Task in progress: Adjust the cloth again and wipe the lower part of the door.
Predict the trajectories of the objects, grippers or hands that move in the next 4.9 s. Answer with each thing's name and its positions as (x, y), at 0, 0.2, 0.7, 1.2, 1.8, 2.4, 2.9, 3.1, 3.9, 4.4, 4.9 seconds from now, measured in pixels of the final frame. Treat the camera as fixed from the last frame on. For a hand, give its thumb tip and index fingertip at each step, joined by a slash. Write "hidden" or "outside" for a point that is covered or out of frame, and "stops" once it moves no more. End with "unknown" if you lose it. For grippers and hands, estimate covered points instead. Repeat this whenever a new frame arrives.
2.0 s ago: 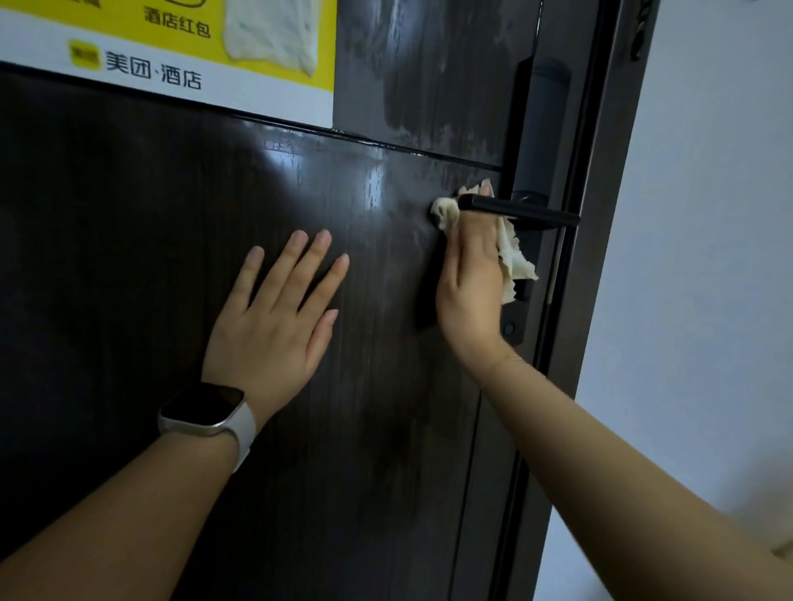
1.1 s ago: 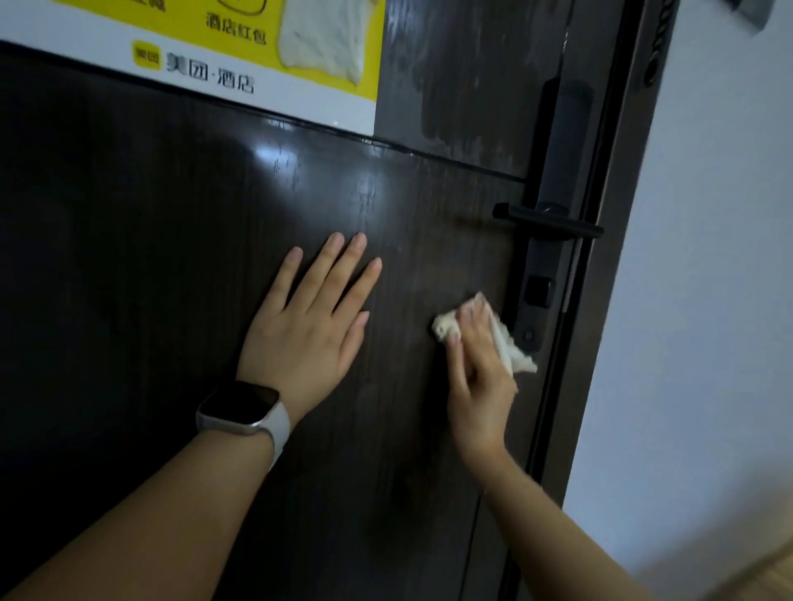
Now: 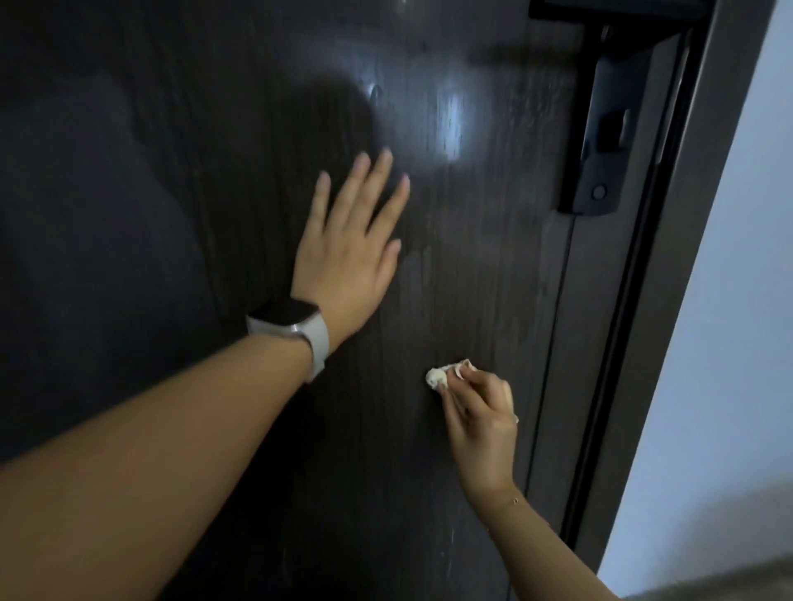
cream polka-dot cloth: (451, 374) (449, 379) (448, 456) (467, 446) (461, 472) (435, 511) (434, 578) (437, 528) (454, 514) (453, 519) (482, 523)
left hand: (392, 236)/(397, 174) (383, 343)/(388, 285) (380, 453)/(366, 388) (411, 474)/(369, 406) stops
right hand: (449, 390)/(449, 373) (446, 393)/(447, 376) (448, 454)/(450, 448) (470, 435)/(472, 437) (474, 449)/(476, 454) (455, 491)/(457, 493) (446, 562)/(451, 563) (452, 509)/(456, 509) (474, 493)/(478, 493) (477, 490)/(481, 495) (508, 491)/(509, 500)

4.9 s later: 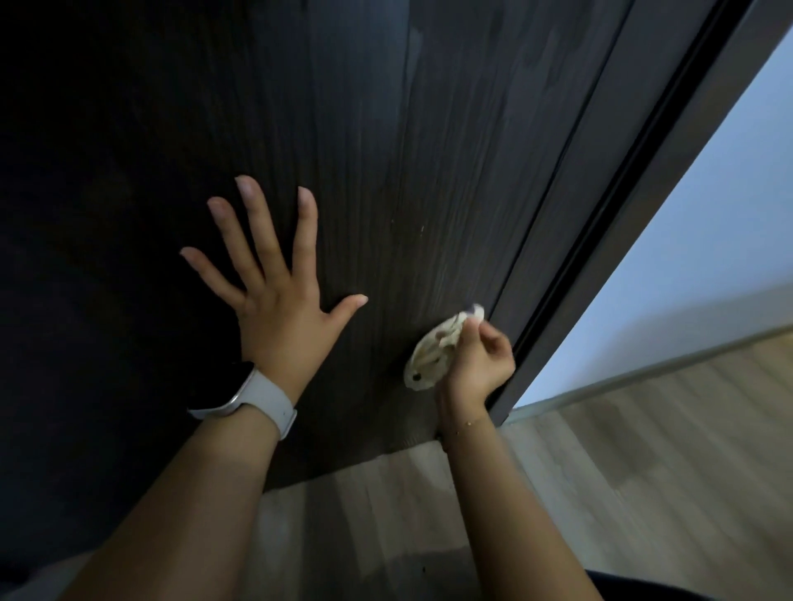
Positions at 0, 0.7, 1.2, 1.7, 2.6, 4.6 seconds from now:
cream polka-dot cloth: (439, 349) (435, 355) (462, 303) (593, 161) (551, 224) hidden
left hand: (364, 294)/(291, 187) (361, 293)/(294, 187) (362, 292)/(296, 180) (463, 271)/(447, 159) (450, 260)/(443, 156) (360, 352)/(393, 285)
right hand: (471, 316)/(471, 325) (474, 323)/(467, 331) (504, 267)/(497, 280) (665, 108)/(668, 115) (547, 228)/(561, 217) unknown

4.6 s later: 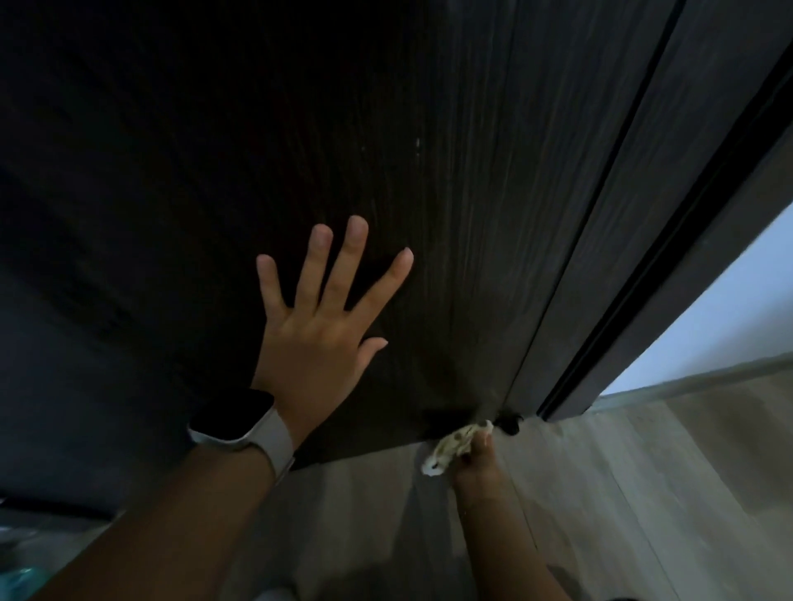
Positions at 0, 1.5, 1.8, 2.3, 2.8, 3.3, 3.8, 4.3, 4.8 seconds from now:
cream polka-dot cloth: hidden (318, 434) (311, 427) (177, 320) (216, 413) (199, 450) (228, 452) (180, 432) (156, 434)
left hand: (375, 331)/(397, 243) (131, 416)/(55, 318) (73, 411)/outside (102, 383)/outside (104, 373)/outside (124, 374)/outside (141, 372)/outside (139, 373)/outside (139, 371)/outside

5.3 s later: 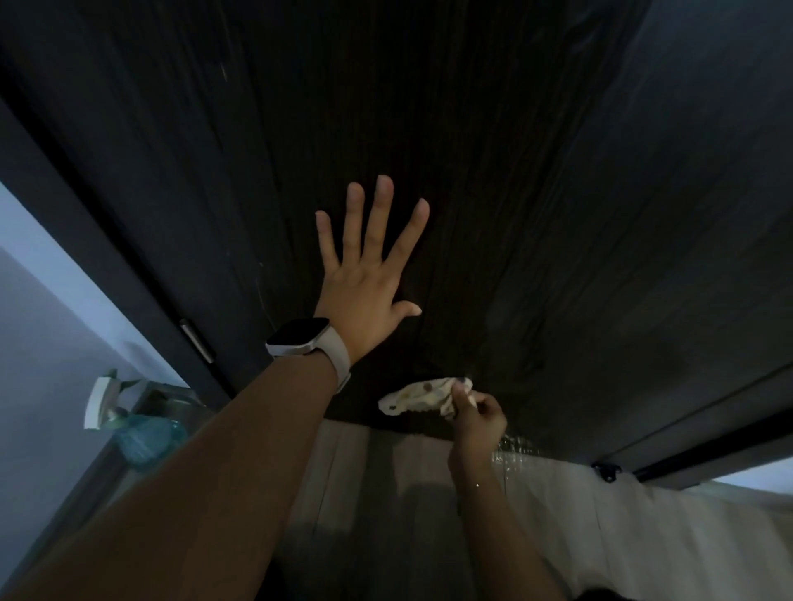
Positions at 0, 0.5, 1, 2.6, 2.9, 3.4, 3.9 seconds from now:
cream polka-dot cloth: (426, 397) (477, 375) (518, 351) (419, 386) (423, 365) (244, 388) (221, 323)
left hand: (418, 306)/(414, 187) (414, 305)/(414, 191) (418, 306)/(415, 192) (385, 327)/(415, 247) (364, 319)/(379, 294) (228, 370)/(242, 381) (211, 306)/(213, 315)
right hand: (456, 386)/(458, 400) (518, 363)/(520, 379) (569, 338)/(569, 357) (438, 379)/(434, 367) (448, 341)/(446, 332) (277, 350)/(291, 324) (338, 308)/(306, 246)

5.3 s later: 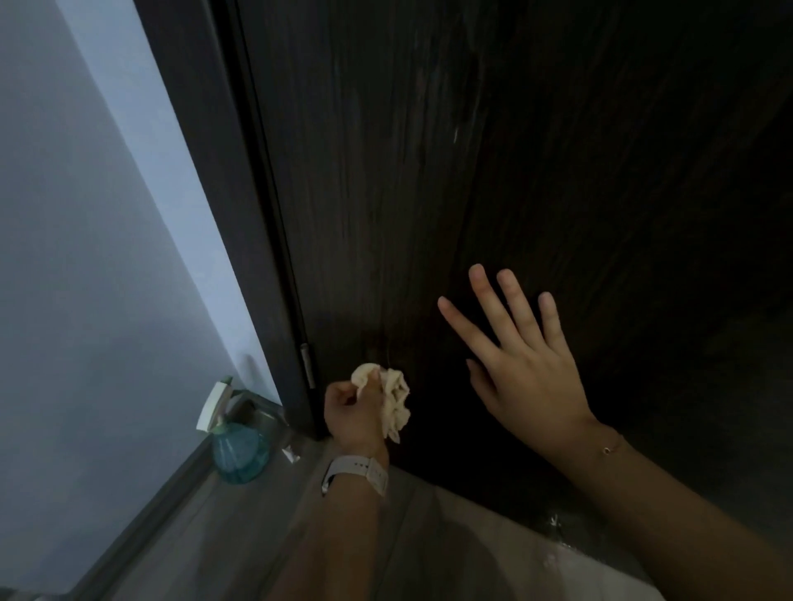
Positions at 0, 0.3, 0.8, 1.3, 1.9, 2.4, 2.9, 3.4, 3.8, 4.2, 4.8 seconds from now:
cream polka-dot cloth: (387, 397) (381, 356) (405, 409) (399, 404) (396, 409) (395, 406) (409, 420) (425, 423) (424, 439) (414, 446) (423, 424)
left hand: (373, 373)/(362, 386) (379, 330)/(363, 330) (395, 382)/(388, 382) (389, 376)/(383, 377) (389, 380)/(382, 381) (391, 385)/(384, 384) (399, 393)/(392, 392) (407, 393)/(403, 391) (409, 413)/(405, 410) (378, 424)/(381, 426) (423, 395)/(425, 384)
right hand: (480, 353)/(455, 285) (479, 354)/(455, 284) (470, 349)/(452, 286) (474, 344)/(453, 286) (477, 342)/(454, 287) (477, 388)/(438, 334) (478, 393)/(441, 345) (468, 402)/(442, 348) (460, 401)/(443, 349) (462, 402)/(443, 350) (484, 417)/(480, 378)

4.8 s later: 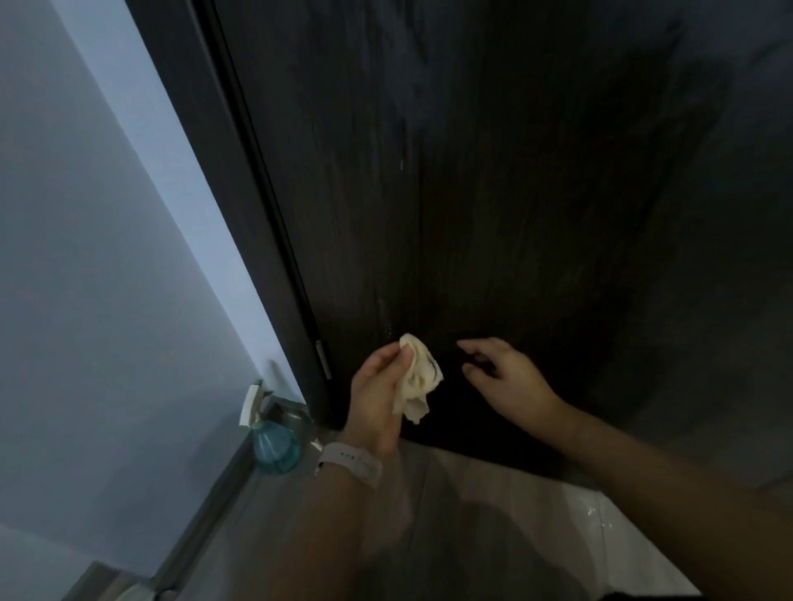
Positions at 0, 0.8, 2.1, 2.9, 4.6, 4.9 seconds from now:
cream polka-dot cloth: (416, 375) (365, 367) (366, 286) (384, 318) (451, 446) (441, 435)
left hand: (413, 352)/(414, 347) (350, 325)/(369, 314) (364, 280)/(354, 273) (381, 316)/(363, 312) (445, 444)/(437, 438) (435, 433)/(427, 426)
right hand: (461, 362)/(455, 336) (387, 409)/(373, 387) (443, 353)/(432, 316) (475, 365)/(453, 321) (447, 415)/(420, 381) (478, 396)/(443, 359)

